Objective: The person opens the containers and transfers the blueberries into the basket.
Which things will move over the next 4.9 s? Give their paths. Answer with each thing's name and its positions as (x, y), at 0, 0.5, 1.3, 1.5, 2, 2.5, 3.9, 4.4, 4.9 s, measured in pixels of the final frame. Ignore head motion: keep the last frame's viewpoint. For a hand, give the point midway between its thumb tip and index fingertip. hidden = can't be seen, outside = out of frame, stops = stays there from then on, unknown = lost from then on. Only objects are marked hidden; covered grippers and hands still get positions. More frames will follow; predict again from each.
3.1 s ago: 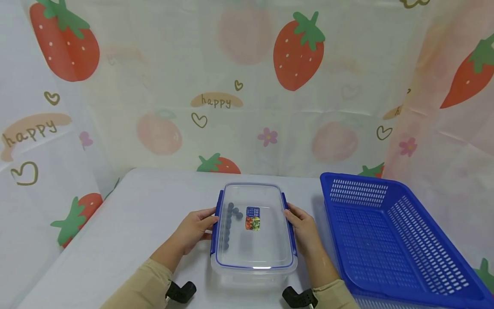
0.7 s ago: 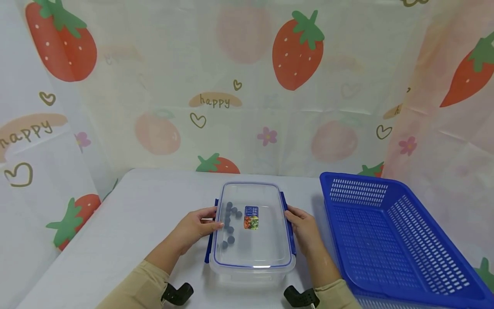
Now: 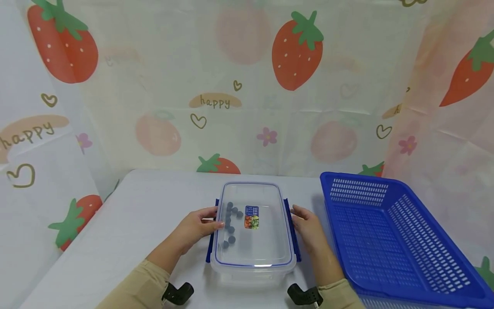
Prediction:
clear plastic lid with blue rim: (252, 224) (252, 224) (253, 224) (253, 225) (255, 224) (256, 220) (257, 215) (252, 211) (211, 197)
left hand: (222, 211) (222, 213) (223, 214) (223, 214) (224, 214) (226, 210) (225, 209) (220, 206) (179, 194)
right hand: (286, 207) (279, 210) (278, 206) (279, 207) (279, 206) (280, 203) (284, 206) (280, 201) (246, 200)

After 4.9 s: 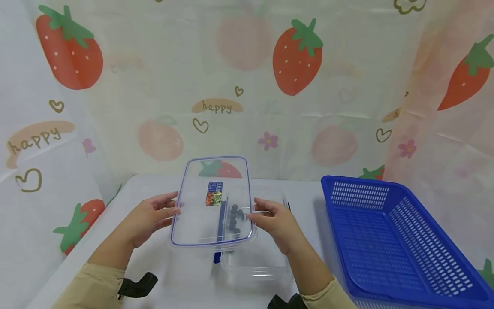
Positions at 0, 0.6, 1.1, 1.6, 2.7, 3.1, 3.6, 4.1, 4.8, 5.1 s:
clear plastic lid with blue rim: (214, 200) (167, 214) (149, 226) (149, 235) (156, 238) stops
left hand: (182, 198) (141, 217) (127, 229) (126, 234) (130, 235) (125, 224) (134, 199) (159, 182) (197, 190) (217, 201)
right hand: (248, 203) (200, 218) (180, 233) (179, 240) (182, 244) (175, 240) (178, 214) (225, 173) (266, 168) (270, 174)

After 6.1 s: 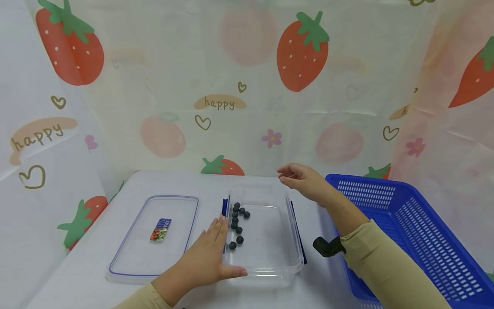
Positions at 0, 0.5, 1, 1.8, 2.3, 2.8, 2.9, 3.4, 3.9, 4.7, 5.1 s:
blueberry: (247, 215) (247, 215) (247, 215) (247, 215) (246, 215) (247, 218) (247, 217) (247, 209) (251, 189) (290, 173) (323, 171)
right hand: (274, 175) (262, 176) (246, 181) (240, 197) (244, 210) (245, 215) (245, 214) (243, 205) (247, 188) (284, 173) (315, 172)

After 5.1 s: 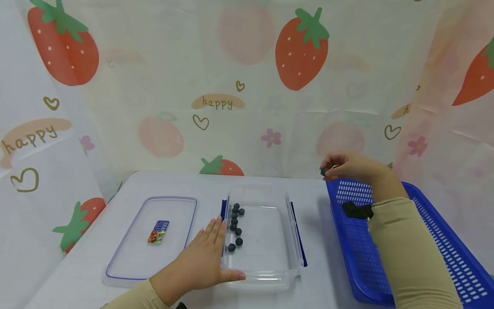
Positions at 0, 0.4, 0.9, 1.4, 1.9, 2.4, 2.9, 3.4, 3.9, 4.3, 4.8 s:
blueberry: (323, 172) (352, 180) (368, 193) (380, 204) (385, 208) (372, 212) stops
right hand: (315, 172) (339, 179) (357, 192) (367, 200) (371, 204) (369, 192) (341, 175) (301, 169) (266, 177) (247, 185) (239, 196)

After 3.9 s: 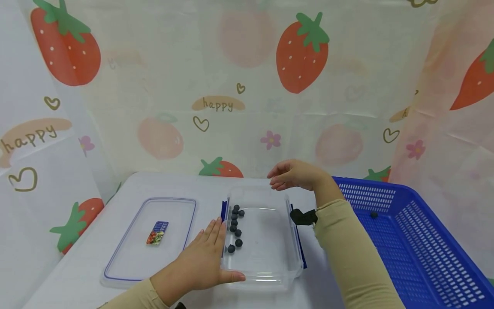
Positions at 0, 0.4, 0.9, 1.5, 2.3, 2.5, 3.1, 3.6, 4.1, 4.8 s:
blueberry: (242, 213) (242, 213) (242, 213) (242, 213) (240, 218) (242, 219) (244, 211) (246, 197) (268, 180) (328, 175)
right hand: (265, 179) (247, 187) (239, 198) (239, 205) (238, 211) (238, 212) (240, 207) (244, 193) (264, 178) (320, 173)

